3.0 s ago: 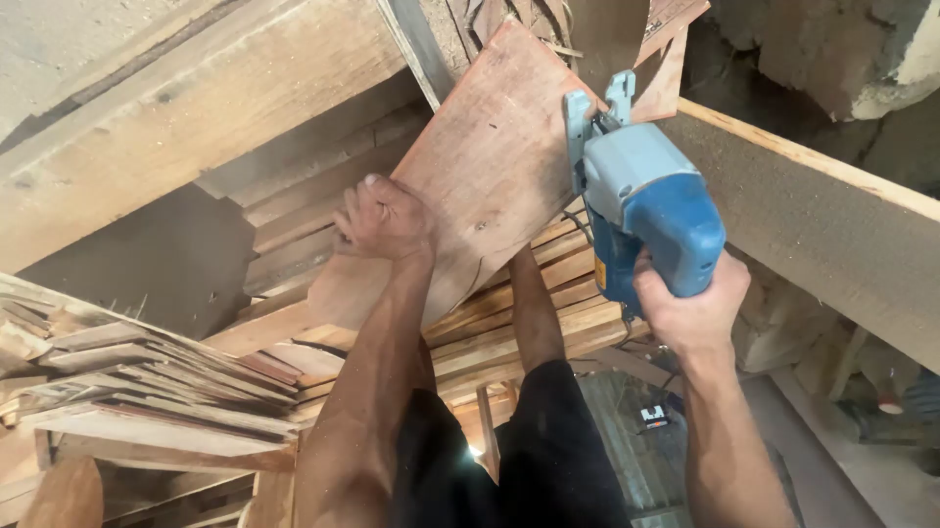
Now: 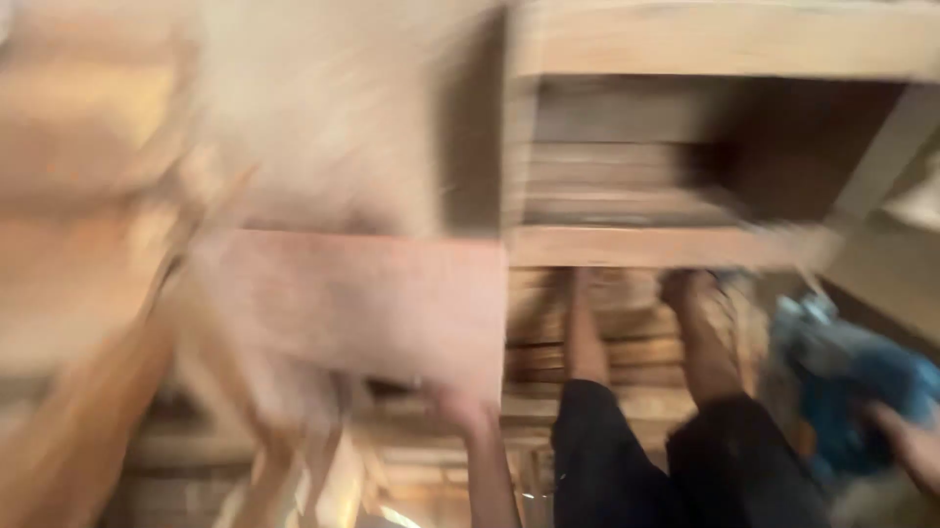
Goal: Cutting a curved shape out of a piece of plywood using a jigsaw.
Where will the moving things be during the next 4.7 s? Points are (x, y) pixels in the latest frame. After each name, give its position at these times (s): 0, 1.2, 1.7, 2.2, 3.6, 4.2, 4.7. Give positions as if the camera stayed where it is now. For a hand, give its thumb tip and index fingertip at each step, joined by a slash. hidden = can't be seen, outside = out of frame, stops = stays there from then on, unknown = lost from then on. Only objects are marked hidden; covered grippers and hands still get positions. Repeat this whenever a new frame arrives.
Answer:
blue and grey jigsaw: (844, 389) outside outside outside outside outside outside
plywood board with pencilled curves: (367, 311) (667, 187) (667, 187) (667, 187) (677, 211) stops
left hand: (443, 363)/(452, 355) (930, 378)/(922, 386) outside outside outside outside outside
right hand: (882, 368)/(880, 370) outside outside outside outside outside outside

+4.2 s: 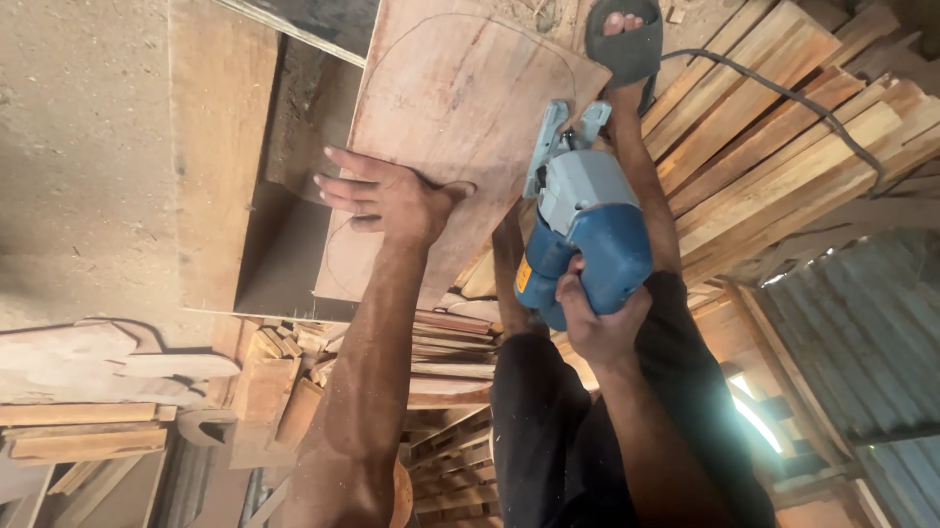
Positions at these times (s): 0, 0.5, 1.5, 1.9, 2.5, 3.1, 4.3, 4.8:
blue and grey jigsaw: (585, 223) (595, 207) (620, 153) (621, 136) (630, 129) (613, 137) (576, 127) (563, 113)
plywood board with pencilled curves: (444, 147) (445, 143) (467, 112) (476, 114) (502, 125) (506, 104) (519, 109) (522, 105)
left hand: (470, 181)/(326, 157) (466, 181)/(323, 160) (477, 167)/(336, 152) (480, 163)/(340, 152) (490, 180)/(358, 161) (478, 172)/(348, 157) (490, 171)/(374, 147) (488, 171)/(377, 145)
right hand: (568, 277)/(577, 263) (584, 263)/(599, 241) (623, 237)/(632, 222) (637, 228)/(649, 205) (676, 225)/(682, 201) (660, 230)/(660, 208) (622, 217)/(624, 185) (625, 211)/(627, 179)

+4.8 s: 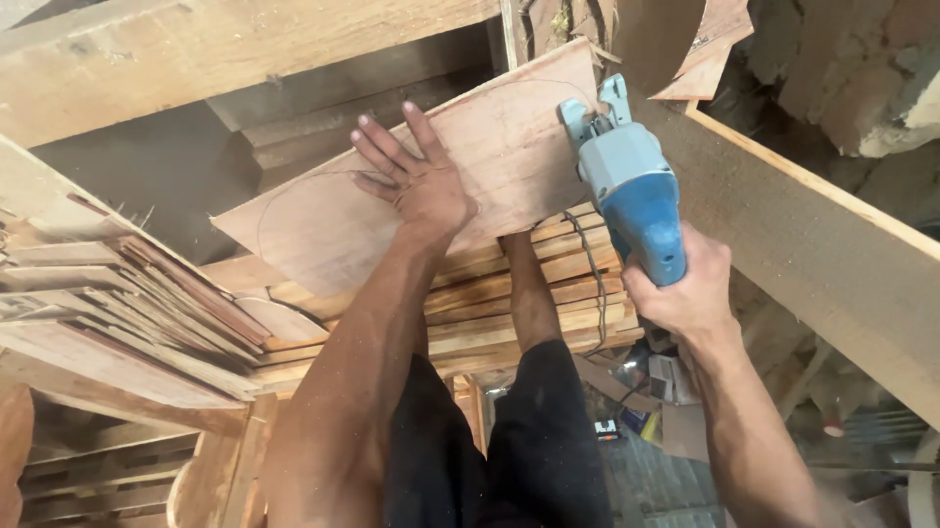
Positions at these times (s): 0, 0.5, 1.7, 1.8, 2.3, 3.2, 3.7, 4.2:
blue and grey jigsaw: (627, 179) (631, 167) (625, 178) (626, 177) (627, 167) (617, 149) (620, 228) (567, 265)
plywood board with pencilled curves: (423, 173) (418, 178) (409, 188) (409, 190) (410, 189) (400, 191) (338, 83) (490, 73)
left hand: (470, 196)/(398, 108) (470, 193)/(402, 108) (460, 187)/(411, 107) (459, 185)/(412, 107) (460, 185)/(417, 105) (462, 215)/(404, 123) (379, 161)/(316, 170) outside/(398, 20)
right hand: (637, 264)/(649, 243) (647, 260)/(658, 237) (639, 265)/(646, 239) (643, 264)/(653, 240) (660, 256)/(672, 225) (665, 225)/(676, 195) (615, 282)/(616, 269) (550, 307)/(554, 302)

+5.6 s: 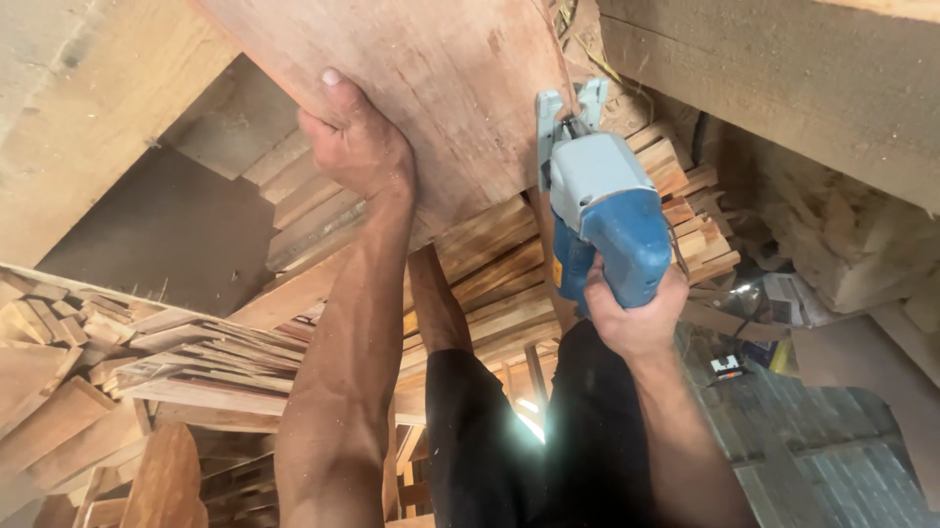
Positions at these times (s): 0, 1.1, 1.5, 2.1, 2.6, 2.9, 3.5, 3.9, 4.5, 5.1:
blue and grey jigsaw: (602, 202) (605, 161) (598, 150) (593, 132) (582, 111) (574, 102) (549, 79) (550, 70) (538, 57) (521, 68)
plywood board with pencilled curves: (419, 73) (413, 66) (407, 61) (403, 50) (409, 44) (408, 46) (401, 33) (403, 21) (404, 16) (406, 13)
left hand: (332, 69)/(330, 86) (337, 66)/(331, 87) (335, 70)/(329, 90) (338, 68)/(334, 91) (350, 73)/(335, 92) (350, 71)/(338, 93) (349, 74)/(337, 95) (357, 74)/(345, 99) (363, 73)/(348, 96) (369, 74)/(351, 98)
right hand: (595, 265)/(601, 247) (612, 243)/(618, 227) (605, 235)/(611, 214) (606, 217)/(612, 196) (600, 203)/(604, 171) (600, 197)/(603, 164) (580, 185)/(588, 147) (585, 184)/(601, 144) (574, 175)/(591, 139) (548, 176)/(554, 146)

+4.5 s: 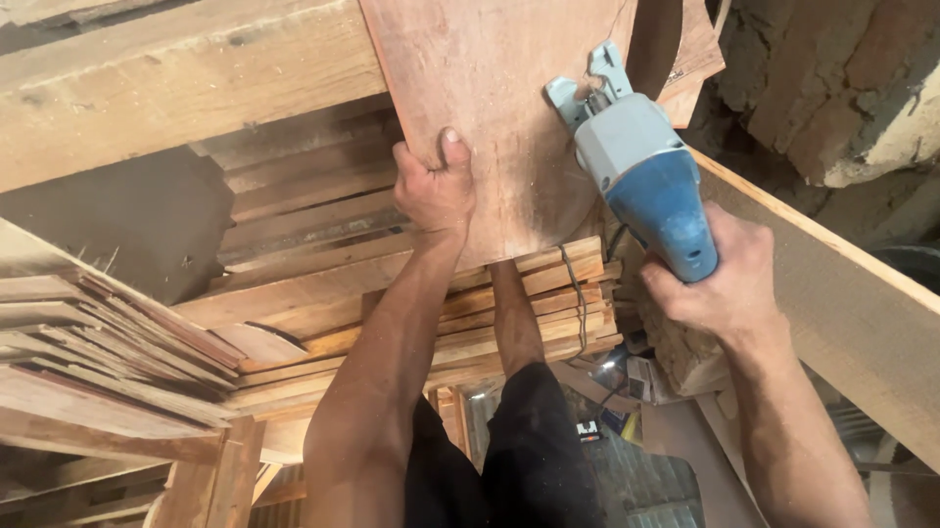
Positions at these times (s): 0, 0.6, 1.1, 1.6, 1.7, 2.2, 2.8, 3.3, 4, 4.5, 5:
blue and grey jigsaw: (640, 166) (632, 172) (580, 177) (590, 153) (591, 161) (602, 212) (609, 199) (626, 183) (661, 150) (672, 126) (675, 103)
plywood board with pencilled curves: (502, 95) (504, 93) (479, 26) (482, 27) (480, 11) (492, 4) (489, 27) (484, 29) (491, 31) stops
left hand: (454, 131)/(423, 144) (459, 133)/(425, 147) (445, 141)/(414, 153) (444, 123)/(417, 143) (448, 127)/(419, 150) outside/(385, 42) outside/(379, 40) (365, 1)/(381, 47) (367, 12)/(382, 53) (369, 17)/(390, 59) (368, 19)/(394, 64)
right hand: (653, 263)/(673, 238) (638, 261)/(646, 238) (574, 225)/(584, 209) (587, 195)/(597, 172) (594, 202)/(601, 178) (588, 265)/(594, 251) (595, 254)/(605, 240) (607, 243)/(615, 228) (645, 215)/(651, 198) (659, 201)/(664, 185) (667, 183)/(674, 168)

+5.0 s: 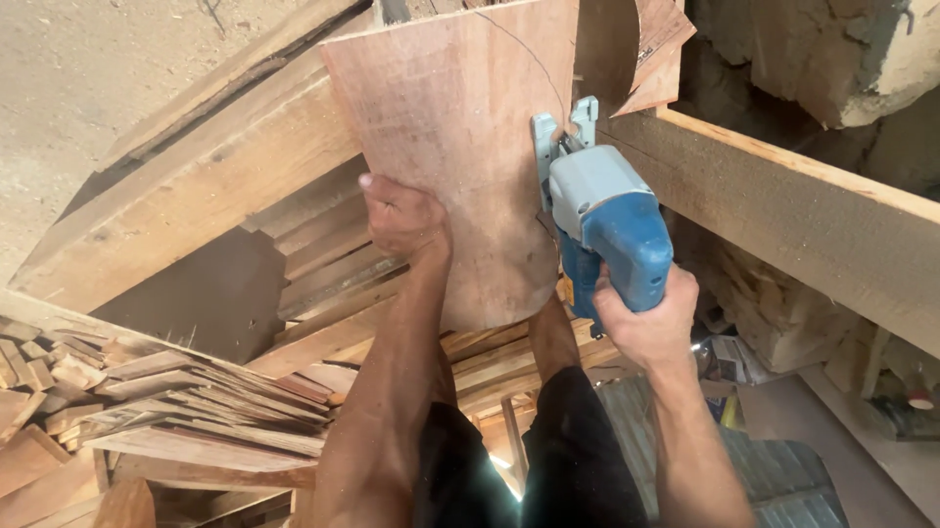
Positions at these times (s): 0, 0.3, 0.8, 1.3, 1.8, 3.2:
blue and grey jigsaw: (605, 213) (604, 201) (604, 184) (598, 168) (590, 161) (561, 120)
left hand: (366, 173)/(395, 185) (368, 173)/(399, 185) (371, 173)/(399, 182) (372, 174)/(405, 188) (375, 175)/(397, 180) (385, 164)/(404, 178)
right hand: (604, 279)/(610, 264) (606, 269)/(610, 254) (612, 262)/(619, 242) (616, 252)/(618, 223) (616, 251)/(622, 226) (598, 215)/(609, 189)

